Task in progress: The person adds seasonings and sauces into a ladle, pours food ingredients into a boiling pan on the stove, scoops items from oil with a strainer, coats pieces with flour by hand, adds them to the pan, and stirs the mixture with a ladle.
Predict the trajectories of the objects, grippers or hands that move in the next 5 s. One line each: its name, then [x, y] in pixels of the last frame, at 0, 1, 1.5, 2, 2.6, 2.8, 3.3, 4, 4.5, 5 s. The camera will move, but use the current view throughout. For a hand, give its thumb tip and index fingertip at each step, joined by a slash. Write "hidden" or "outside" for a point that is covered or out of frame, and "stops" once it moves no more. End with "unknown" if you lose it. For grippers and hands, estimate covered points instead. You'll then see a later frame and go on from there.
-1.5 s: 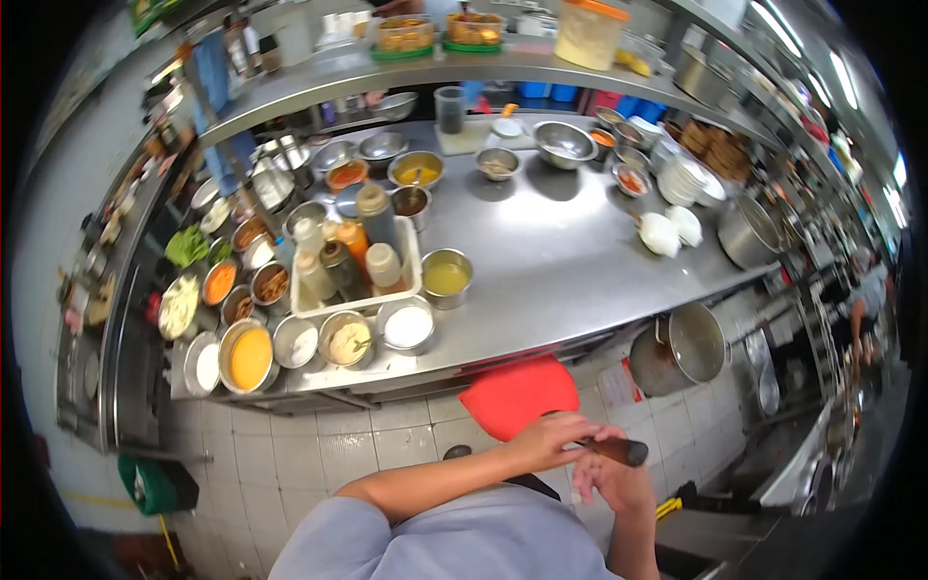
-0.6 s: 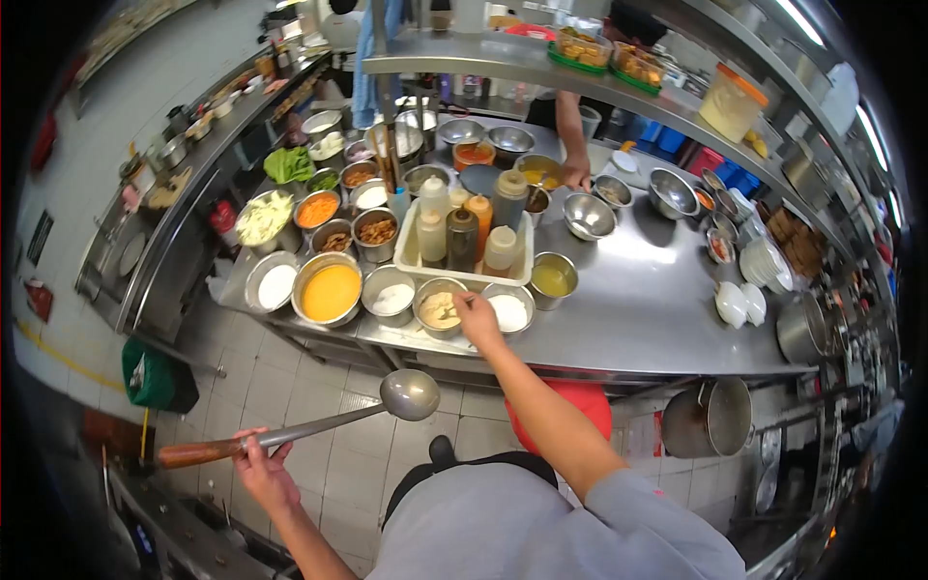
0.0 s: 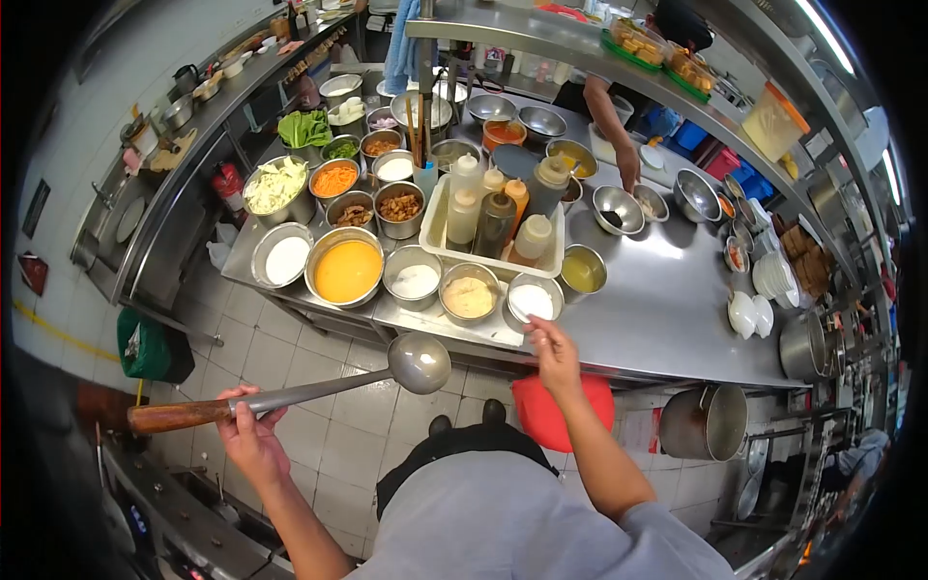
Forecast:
long steel ladle with wooden handle: [316, 390] [351, 372] [358, 359] [325, 384] [312, 373] [306, 370] [274, 391] [275, 366] [265, 376] [291, 381]
small metal spoon: [521, 313] [559, 304] [568, 305] [479, 289] [484, 290] [452, 276] [423, 284] [423, 274] [430, 279] [490, 303]
left hand: [241, 402]/[232, 386] [252, 390]/[248, 370] [265, 375]/[257, 353] [244, 409]/[232, 390] [236, 400]/[226, 383] [237, 392]/[226, 376] [219, 418]/[207, 403] [221, 388]/[212, 375] [212, 398]/[204, 385] [222, 401]/[211, 382]
right hand: [532, 330]/[526, 320] [584, 294]/[572, 298] [600, 294]/[586, 297] [493, 282]/[490, 285] [515, 274]/[503, 279] [479, 280]/[469, 276] [433, 267]/[429, 274] [434, 261]/[434, 264] [458, 262]/[450, 265] [531, 322]/[534, 303]

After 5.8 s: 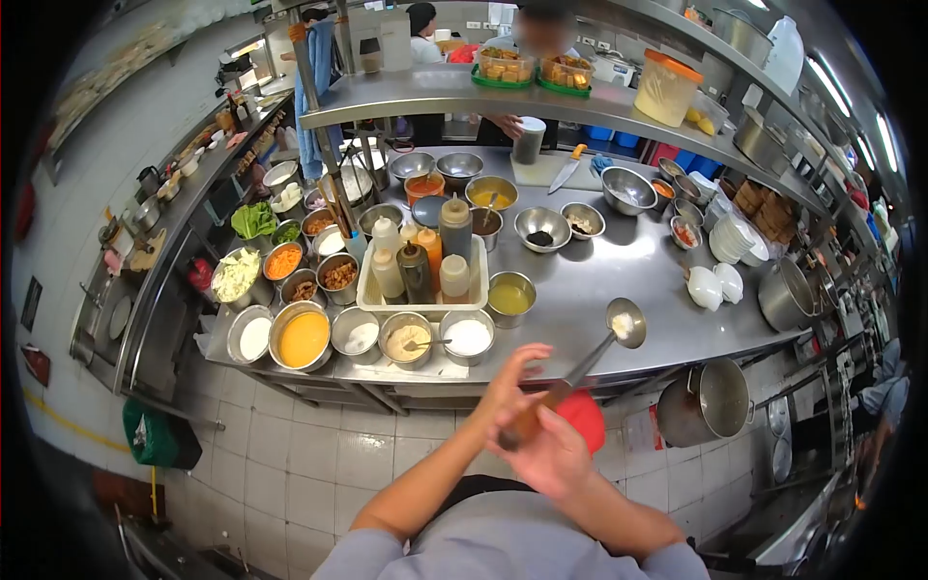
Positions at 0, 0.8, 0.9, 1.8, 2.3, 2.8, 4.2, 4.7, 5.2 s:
long steel ladle with wooden handle: [571, 380] [629, 405] [617, 406] [602, 423] [607, 411] [654, 412] [614, 540] outside outside
translucent squeeze bottle of brown sauce: [389, 275] [374, 265] [366, 261] [479, 361] [468, 323] [381, 272] hidden hidden hidden
left hand: [551, 391]/[544, 354] [383, 268]/[366, 254] [372, 253]/[353, 239] [512, 363]/[490, 339] [476, 323]/[458, 289] [387, 266]/[360, 255] [548, 258]/[546, 253] [593, 239]/[587, 230] unknown
right hand: [545, 409]/[527, 400] [628, 528]/[619, 510] [627, 528]/[617, 497] [629, 528]/[616, 498] [658, 516]/[631, 490] [669, 507]/[656, 479] [534, 569]/[550, 555] outside unknown

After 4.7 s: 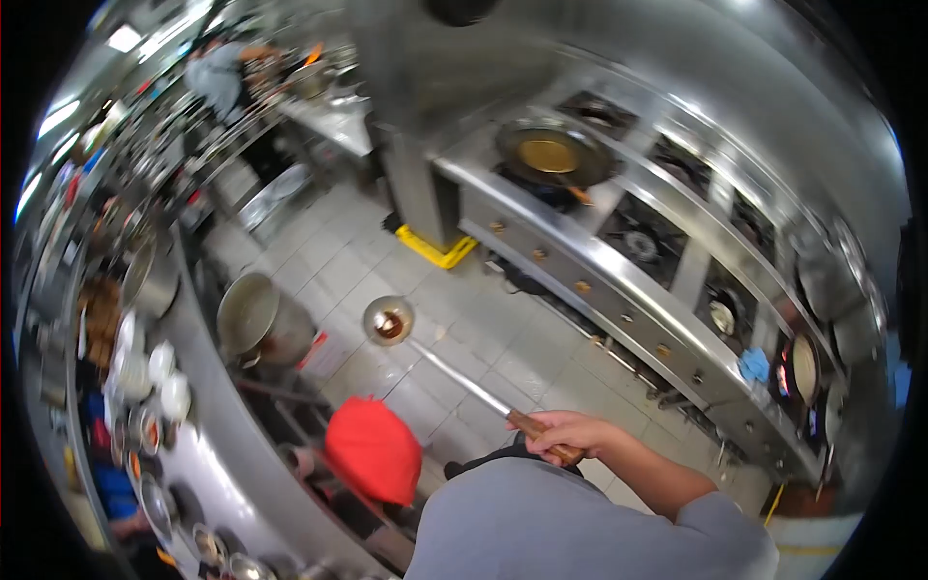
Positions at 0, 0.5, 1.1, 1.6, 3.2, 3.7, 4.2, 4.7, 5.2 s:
long steel ladle with wooden handle: [467, 384] [573, 392] [662, 391] [668, 415] hidden hidden hidden hidden hidden

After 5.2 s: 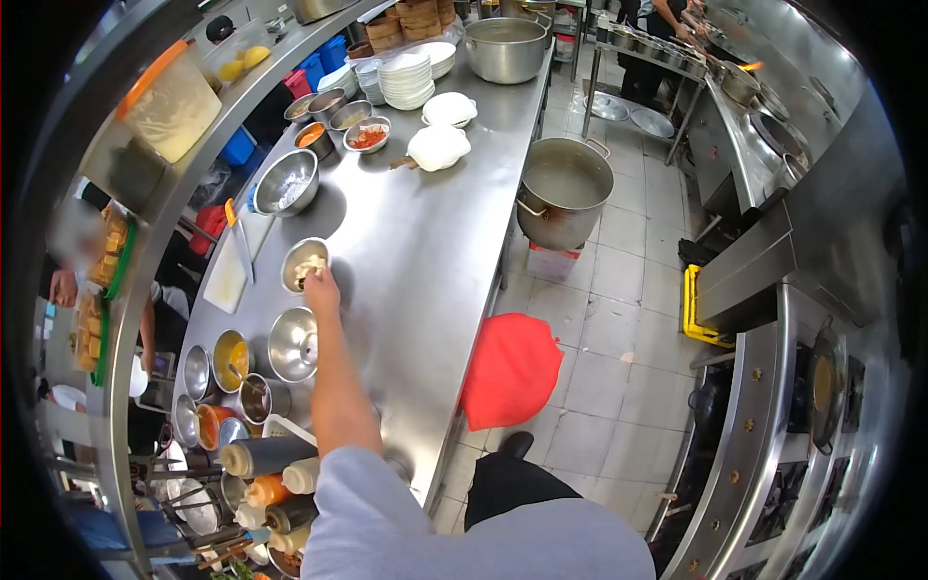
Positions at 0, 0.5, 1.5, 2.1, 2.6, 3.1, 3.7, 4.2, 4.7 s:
small steel bowl: [306, 265] [356, 255] outside hidden hidden hidden hidden outside outside
left hand: [328, 266]/[315, 263] [348, 272]/[337, 272] [660, 572]/[663, 568] unknown

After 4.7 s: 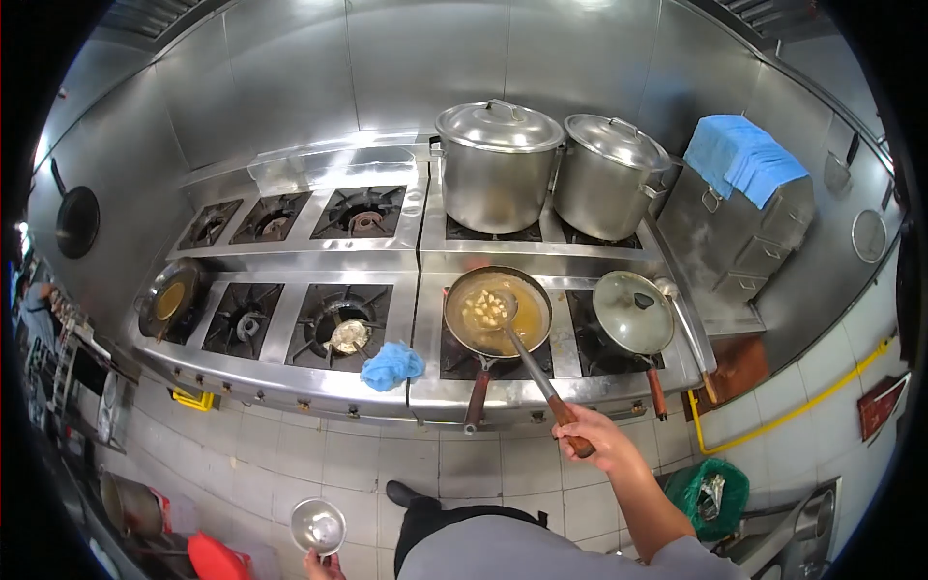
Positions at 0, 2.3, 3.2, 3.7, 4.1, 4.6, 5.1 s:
long steel ladle with wooden handle: [532, 368] [513, 409] [528, 386] [514, 400] [538, 346] [448, 406] [234, 472]
small steel bowl: [318, 526] [304, 543] [307, 545] [308, 555] [290, 546] [263, 552] [244, 573]
left hand: [308, 546]/[308, 543] [301, 564]/[300, 559] [294, 555]/[294, 554] [299, 566]/[298, 564] [278, 556]/[279, 556] [255, 562]/[256, 561] outside
right hand: [567, 425]/[554, 406] [525, 455]/[523, 447] [519, 445]/[526, 425] [511, 468]/[516, 445] [509, 466]/[543, 434] [417, 472]/[428, 473] [272, 506]/[276, 497]

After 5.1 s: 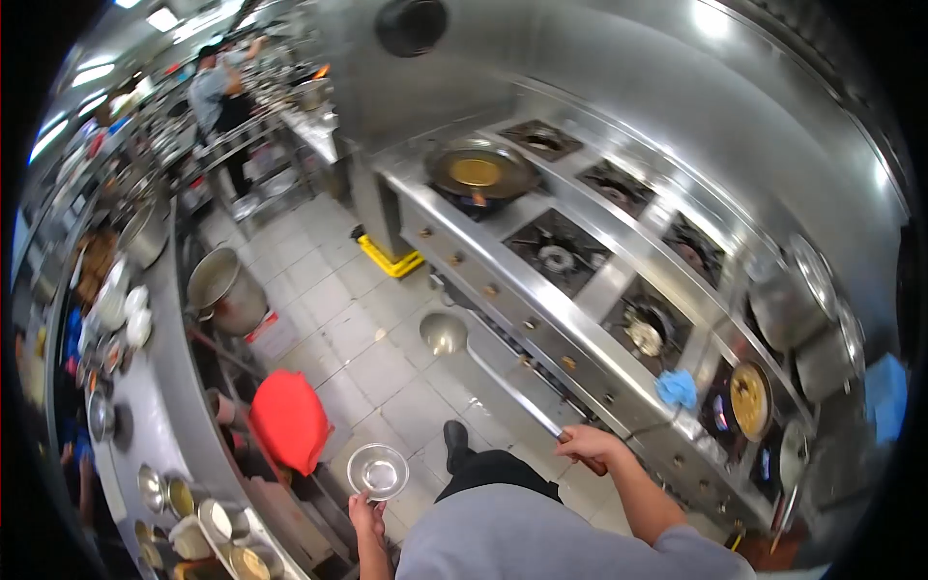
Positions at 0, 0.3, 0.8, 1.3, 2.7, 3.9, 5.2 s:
long steel ladle with wooden handle: [510, 391] [452, 390] [404, 350] [333, 339] [438, 318] [689, 350] [552, 251]
small steel bowl: [377, 473] [346, 475] [215, 431] [142, 432] [390, 283] [321, 336] [301, 308]
left hand: [364, 488]/[362, 492] [340, 495]/[339, 498] [222, 456]/[225, 459] [153, 442]/[155, 445] [369, 275]/[374, 270] [304, 342]/[300, 345] [288, 311]/[285, 314]
right hand: [554, 451]/[563, 444] [494, 424]/[501, 424] [467, 367]/[468, 364] [421, 365]/[421, 363] [489, 408]/[498, 401] [673, 410]/[685, 398] [455, 174]/[455, 176]

